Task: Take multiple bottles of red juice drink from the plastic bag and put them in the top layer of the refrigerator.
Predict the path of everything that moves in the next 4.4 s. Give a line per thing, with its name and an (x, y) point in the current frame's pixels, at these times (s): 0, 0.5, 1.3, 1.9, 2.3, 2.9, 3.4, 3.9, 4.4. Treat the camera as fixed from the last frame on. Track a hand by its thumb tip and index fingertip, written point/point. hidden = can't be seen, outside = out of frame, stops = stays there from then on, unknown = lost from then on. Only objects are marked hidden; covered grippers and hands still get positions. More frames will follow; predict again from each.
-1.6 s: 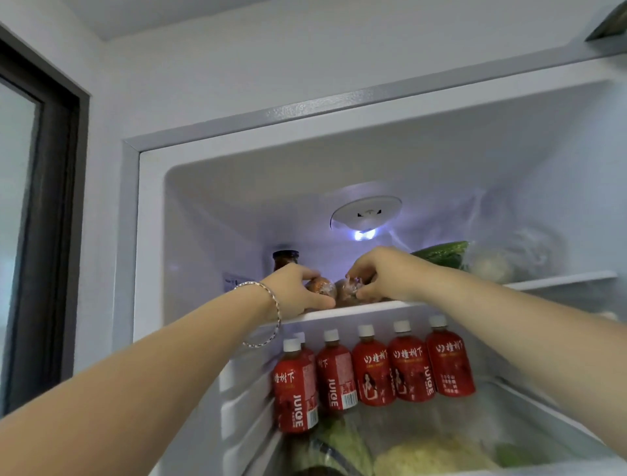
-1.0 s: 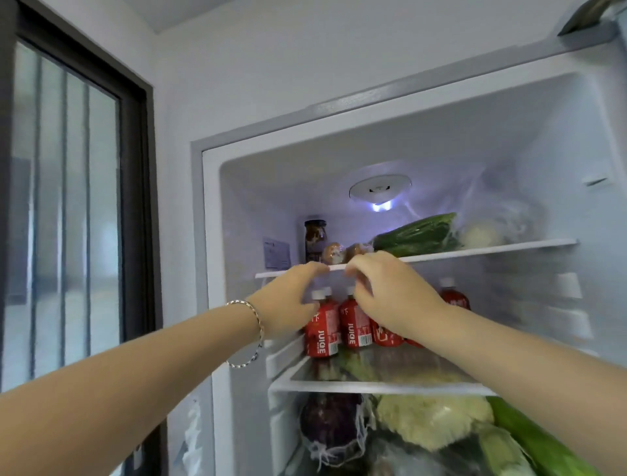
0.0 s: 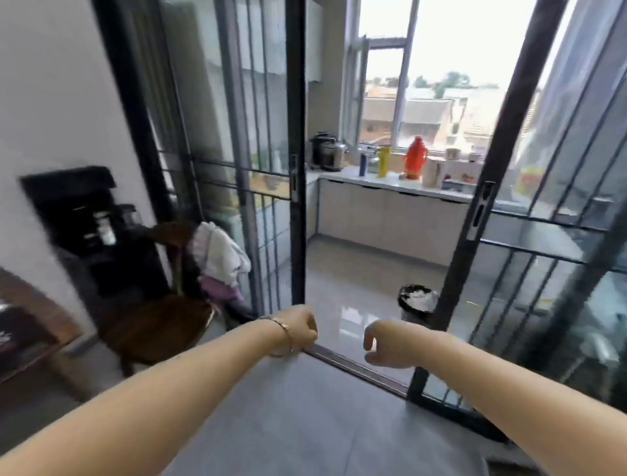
white plastic bag: (5, 319) (5, 319) (5, 319) outside outside outside stops
left hand: (310, 333)/(312, 342) outside outside outside outside outside outside outside outside
right hand: (365, 351)/(369, 347) outside outside outside outside outside outside outside outside

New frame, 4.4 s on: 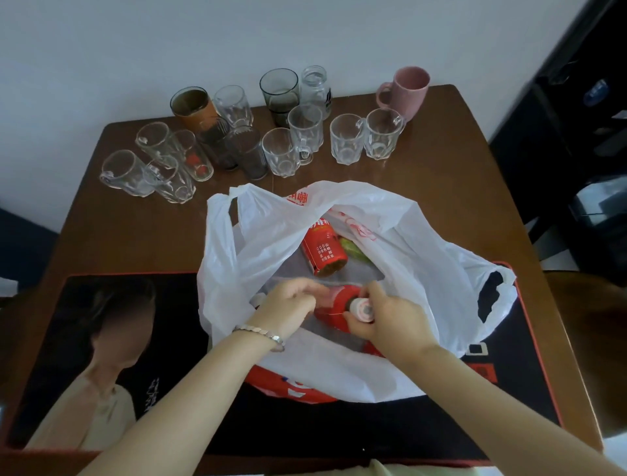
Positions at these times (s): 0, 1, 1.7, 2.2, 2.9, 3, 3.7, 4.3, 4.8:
small wrapped green cucumber: (354, 249) (362, 252) (338, 249) (299, 213) hidden hidden hidden hidden hidden
red juice bottle: (372, 347) (403, 319) (405, 315) (414, 306) hidden hidden hidden hidden hidden
red juice bottle: (339, 306) (387, 269) (383, 272) (378, 223) hidden hidden hidden hidden hidden
left hand: (306, 301)/(330, 291) (361, 246)/(353, 237) (342, 258)/(332, 237) (312, 206)/(325, 193) unknown
right hand: (343, 305)/(362, 287) (385, 270)/(406, 261) (377, 268)/(399, 259) (393, 220)/(429, 213) unknown

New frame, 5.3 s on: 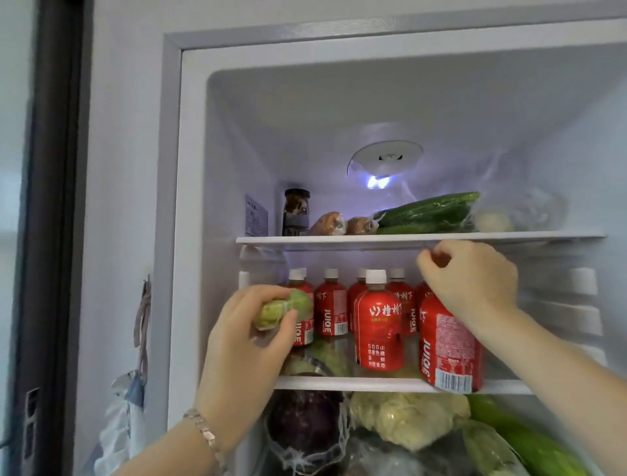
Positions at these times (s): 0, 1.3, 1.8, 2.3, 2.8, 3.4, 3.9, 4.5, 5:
small wrapped green cucumber: (284, 308) hidden (299, 231) (299, 231) (299, 231) (299, 231) (299, 231) hidden hidden
red juice bottle: (450, 342) (431, 336) (433, 329) (366, 314) (366, 312) (370, 314) (370, 314) hidden hidden
red juice bottle: (377, 326) (377, 326) (375, 324) (330, 315) (333, 311) (332, 315) (332, 315) hidden hidden
left hand: (297, 316)/(303, 302) (310, 221)/(301, 209) (403, 329)/(363, 286) (348, 320)/(315, 280) (341, 330)/(319, 281) (318, 331)/(309, 319) unknown
right hand: (422, 247)/(425, 259) (406, 282)/(416, 258) (401, 323)/(416, 277) (354, 311)/(369, 276) (363, 330)/(391, 285) (373, 361)/(381, 359) unknown

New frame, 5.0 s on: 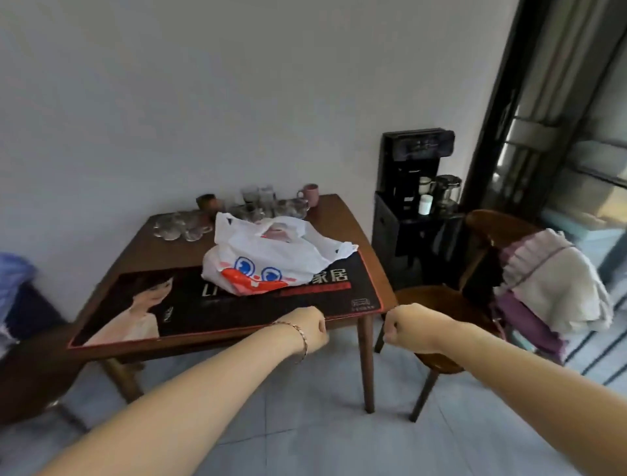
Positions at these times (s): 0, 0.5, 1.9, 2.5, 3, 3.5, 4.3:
red juice bottle: hidden hidden (239, 270) (283, 251) (282, 250) (280, 255) hidden
red juice bottle: hidden (265, 242) (265, 242) (265, 242) (270, 249) (267, 267) (260, 254)
left hand: (327, 333)/(325, 343) (274, 250)/(276, 252) (203, 251)/(196, 233) (247, 238)/(246, 233) (276, 252)/(256, 248) (271, 269)/(267, 263) (219, 251)/(232, 242)
right hand: (382, 337)/(384, 335) (314, 245)/(314, 249) (230, 270)/(241, 268) (281, 242)/(287, 246) (281, 243)/(284, 247) (280, 253)/(281, 253) (259, 255)/(266, 257)

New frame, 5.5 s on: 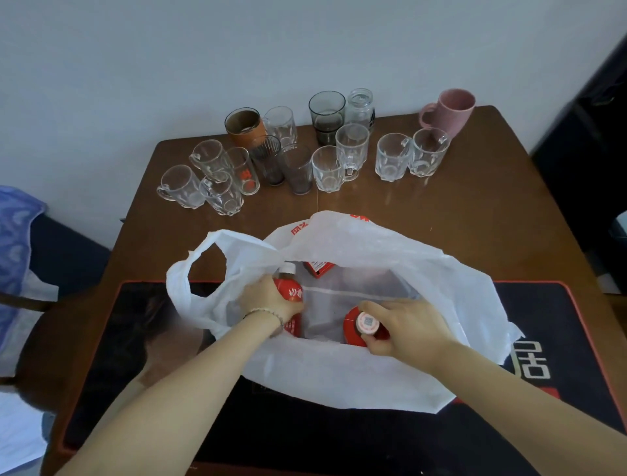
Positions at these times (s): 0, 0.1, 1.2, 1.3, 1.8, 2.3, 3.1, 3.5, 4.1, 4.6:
red juice bottle: hidden hidden (393, 341) (429, 347) hidden hidden hidden hidden hidden hidden
red juice bottle: (363, 326) (363, 328) (367, 270) (403, 256) hidden hidden hidden hidden hidden hidden
red juice bottle: (287, 299) (302, 304) (314, 279) (337, 262) hidden hidden hidden hidden hidden hidden
left hand: (311, 300)/(287, 282) (319, 322)/(303, 284) (342, 277)/(319, 257) (377, 268)/(349, 242) unknown
right hand: (357, 332)/(350, 300) (357, 332)/(350, 300) (375, 260)/(415, 270) (432, 246)/(469, 263) unknown

